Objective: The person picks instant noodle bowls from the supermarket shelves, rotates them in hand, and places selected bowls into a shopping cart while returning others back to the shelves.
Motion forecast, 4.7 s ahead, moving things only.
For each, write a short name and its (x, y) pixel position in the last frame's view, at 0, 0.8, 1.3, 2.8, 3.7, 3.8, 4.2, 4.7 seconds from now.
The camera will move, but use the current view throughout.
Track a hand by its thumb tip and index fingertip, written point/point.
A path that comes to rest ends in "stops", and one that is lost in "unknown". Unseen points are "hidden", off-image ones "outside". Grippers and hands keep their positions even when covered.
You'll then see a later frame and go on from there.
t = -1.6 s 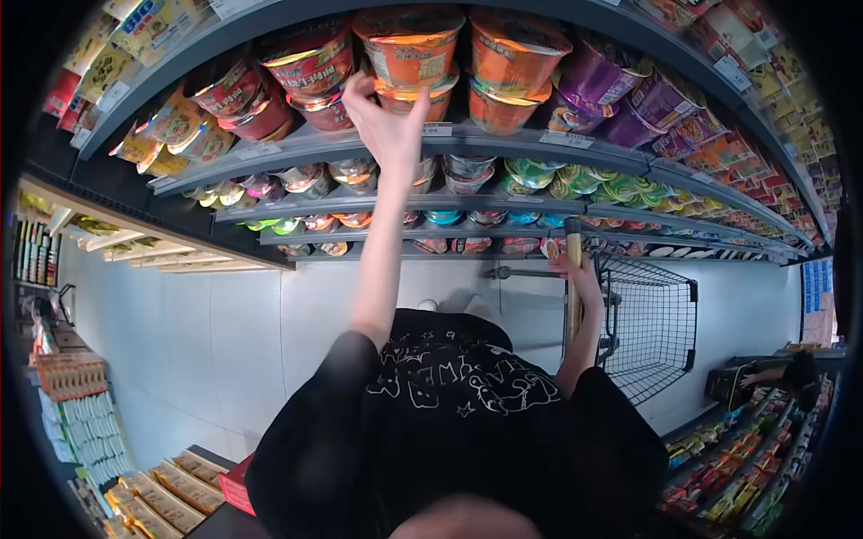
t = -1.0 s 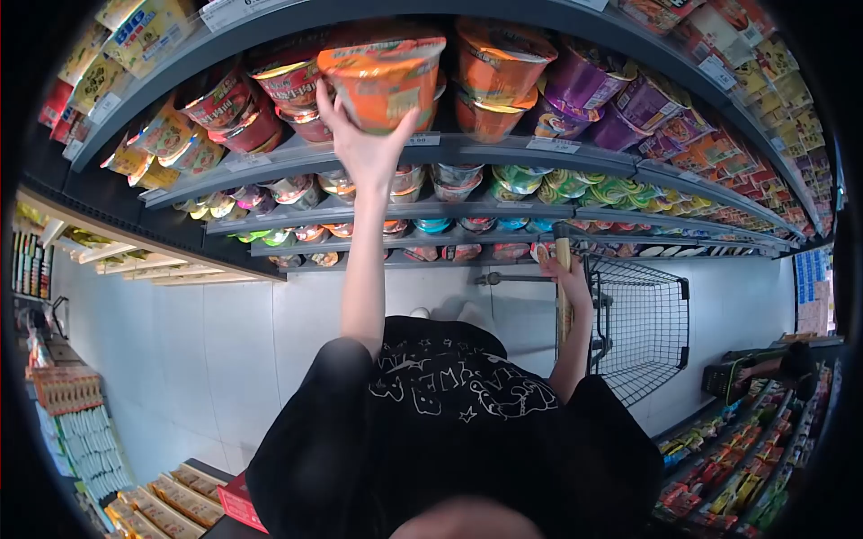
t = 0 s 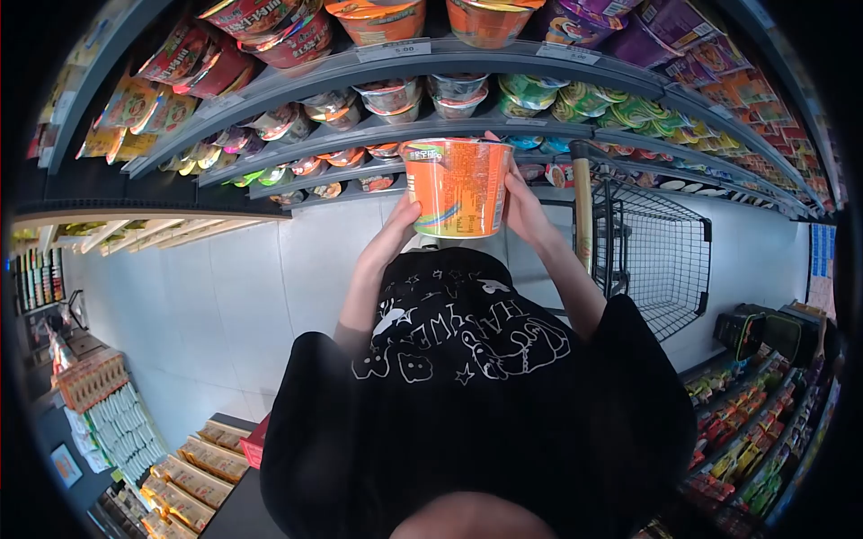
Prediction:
orange instant noodle bowl: (456, 186) (461, 185) (464, 190) (450, 189) (446, 194) (472, 213) (568, 255) (565, 243)
left hand: (417, 200)/(427, 179) (427, 199)/(437, 178) (434, 206)/(440, 181) (416, 182)/(422, 161) (472, 210)/(432, 143) (507, 239)/(467, 148) (668, 229)/(683, 176) (628, 232)/(623, 214)
right hand: (508, 170)/(490, 138) (512, 165)/(495, 135) (515, 171)/(496, 137) (485, 181)/(491, 150) (549, 161)/(524, 158) (557, 183)/(532, 186) (671, 251)/(653, 241) (630, 241)/(625, 244)

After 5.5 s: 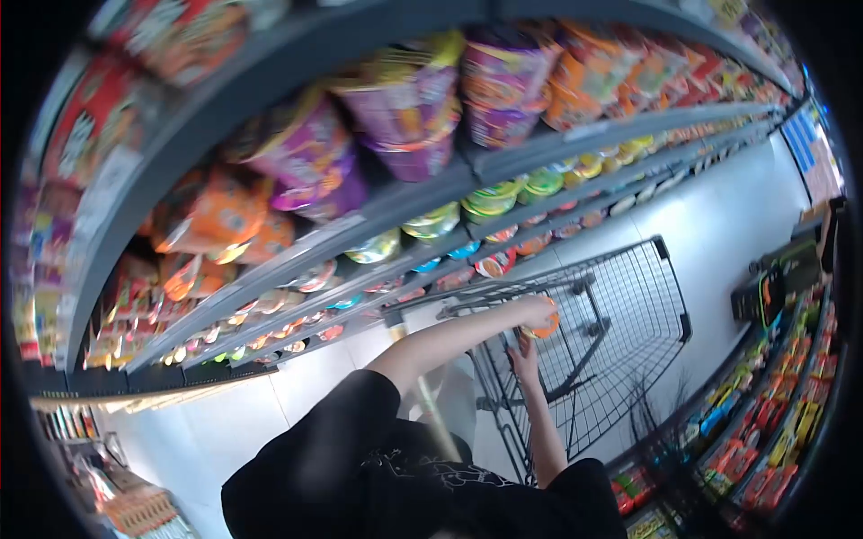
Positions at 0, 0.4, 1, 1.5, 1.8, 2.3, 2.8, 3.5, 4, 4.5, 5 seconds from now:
orange instant noodle bowl: (541, 319) (183, 474) stops
yellow instant noodle bowl: (95, 355) (95, 355) (95, 355) (95, 355) (95, 355) (95, 355) (95, 355) (91, 352) (118, 416) (153, 424) (153, 424)
wire shopping cart: (583, 344) (532, 390) (445, 429) (354, 474) (337, 481) (291, 510) (195, 526) (147, 493) stops
left hand: (543, 327)/(553, 315) (428, 410)/(430, 401) (371, 431)/(372, 427) (320, 442)/(322, 436) (301, 449)/(304, 444) (271, 475)/(275, 472) (246, 486)/(248, 481) (176, 439)/(176, 434) (141, 426)/(143, 413) (145, 443)/(151, 418) (152, 443)/(147, 419)
right hand: (509, 348)/(524, 331) (497, 340)/(503, 329) (471, 359)/(473, 353) (402, 383)/(399, 370) (395, 387)/(394, 372) (361, 413)/(358, 401) (189, 437)/(183, 422) (96, 360)/(89, 349) (119, 433)/(118, 406) (158, 430)/(159, 415) (158, 432)/(159, 413)

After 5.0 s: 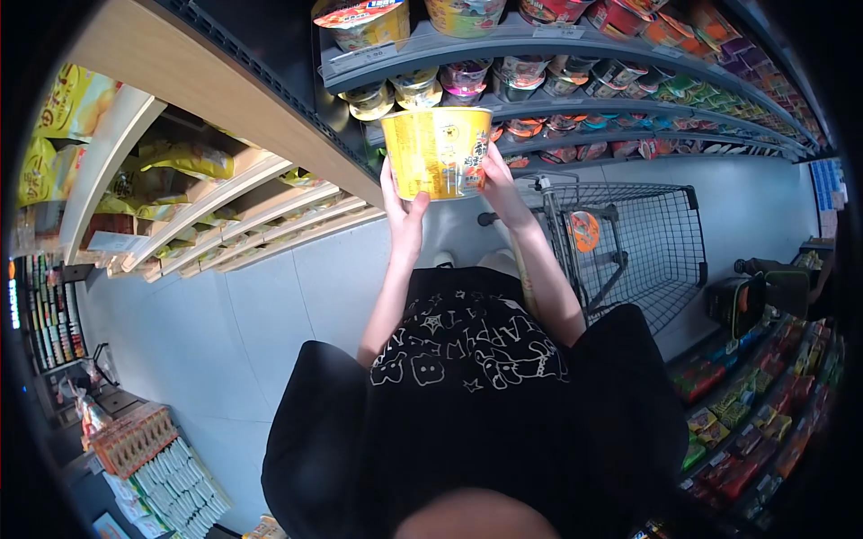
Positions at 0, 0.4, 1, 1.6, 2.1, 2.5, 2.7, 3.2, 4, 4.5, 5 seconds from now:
yellow instant noodle bowl: (437, 154) (448, 159) (458, 155) (466, 151) (464, 153) (471, 154) (469, 168) (449, 172) (453, 176) (458, 168) (500, 164)
left hand: (431, 192)/(390, 155) (461, 202)/(398, 156) (467, 195)/(407, 152) (470, 191)/(409, 150) unknown
right hand: (482, 158)/(471, 133) (477, 167)/(475, 136) (479, 163)/(482, 136) (479, 158)/(483, 137) (478, 161)/(483, 136) (486, 160)/(483, 137) (512, 163)/(481, 145) (487, 163)/(489, 124) (476, 177)/(488, 127) (479, 180)/(486, 131) (500, 235)/(515, 150)

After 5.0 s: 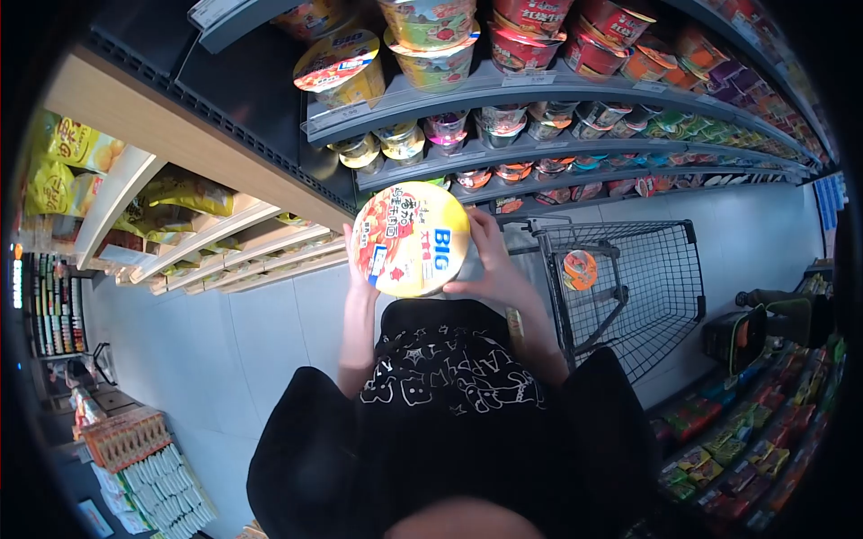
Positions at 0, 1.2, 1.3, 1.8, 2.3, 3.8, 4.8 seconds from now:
yellow instant noodle bowl: (411, 240) (606, 310) (605, 309) (733, 221) stops
wire shopping cart: (624, 286) (634, 298) (634, 295) (633, 293) (651, 287) (707, 251) (727, 223)
left hand: (345, 224)/(388, 211) (578, 316)/(589, 304) (576, 318)/(588, 304) (570, 318)/(583, 305) (581, 312)/(575, 308) (670, 259)/(662, 258) (657, 92)/(633, 56)
right hand: (448, 290)/(465, 209) (590, 319)/(588, 324) (588, 323)/(583, 328) (589, 293)/(604, 291) (584, 292)/(604, 256) (647, 232)/(659, 224) (679, 214)/(688, 199)

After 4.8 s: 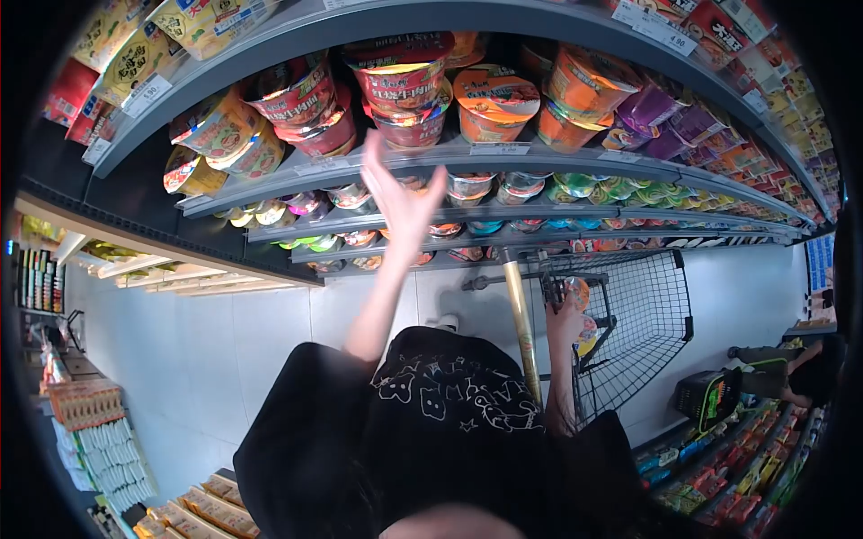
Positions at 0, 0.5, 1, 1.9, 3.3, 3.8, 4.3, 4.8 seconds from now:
red instant noodle bowl: (402, 74) (400, 76) (461, 261) (454, 278) (466, 295) (486, 297) (496, 290) (670, 309)
left hand: (439, 169)/(374, 134) (449, 100)/(336, 78) (415, 278)/(439, 253) (425, 293)/(424, 262) (433, 284)/(460, 274) (404, 281)/(445, 264) (414, 287)/(430, 260) (585, 340)/(590, 277)
right hand: (551, 306)/(570, 288) (573, 289)/(593, 268) (515, 292)/(496, 250) (482, 296)/(486, 256) (480, 344)/(513, 249) (496, 330)/(516, 245) (516, 310)/(509, 248) (611, 318)/(596, 306)

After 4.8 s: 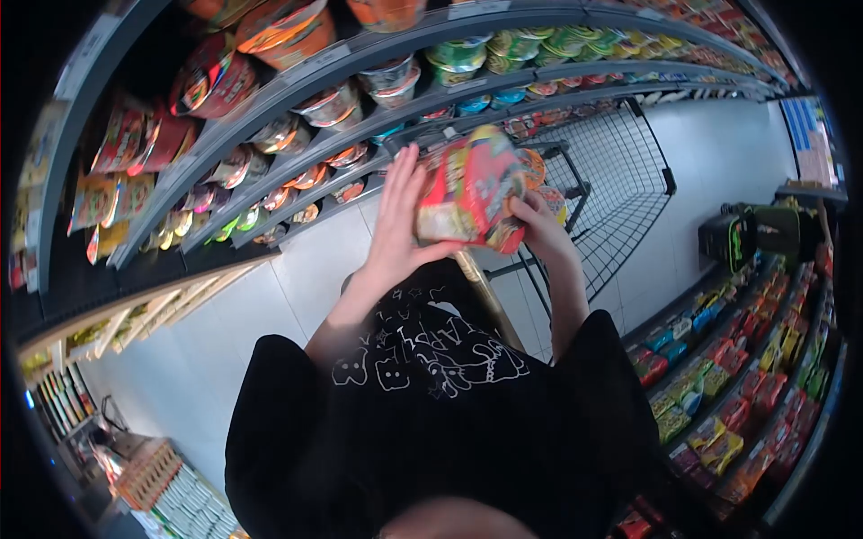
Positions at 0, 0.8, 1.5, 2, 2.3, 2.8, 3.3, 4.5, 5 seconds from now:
red instant noodle bowl: (472, 191) (608, 173) (578, 132) (590, 134) stops
purple instant noodle bowl: outside outside outside outside outside outside outside (474, 147) (469, 141)
wire shopping cart: (593, 195) (603, 190) (599, 151) (603, 144) (607, 147) (618, 165) (635, 160) (632, 167) (632, 167)
left hand: (464, 245)/(429, 165) (503, 247)/(505, 229) (502, 231)/(501, 217) (520, 235)/(508, 240) (525, 230)/(512, 233) (547, 207)/(533, 209) (538, 203)/(542, 209) (445, 193)/(425, 138) (433, 175)/(420, 134)
right hand: (509, 203)/(492, 192) (586, 188)/(587, 195) (558, 157)/(560, 157) (547, 171)/(561, 169) (536, 182)/(544, 170) (558, 177)/(554, 169) outside (505, 180)/(469, 150) (519, 149)/(470, 140)

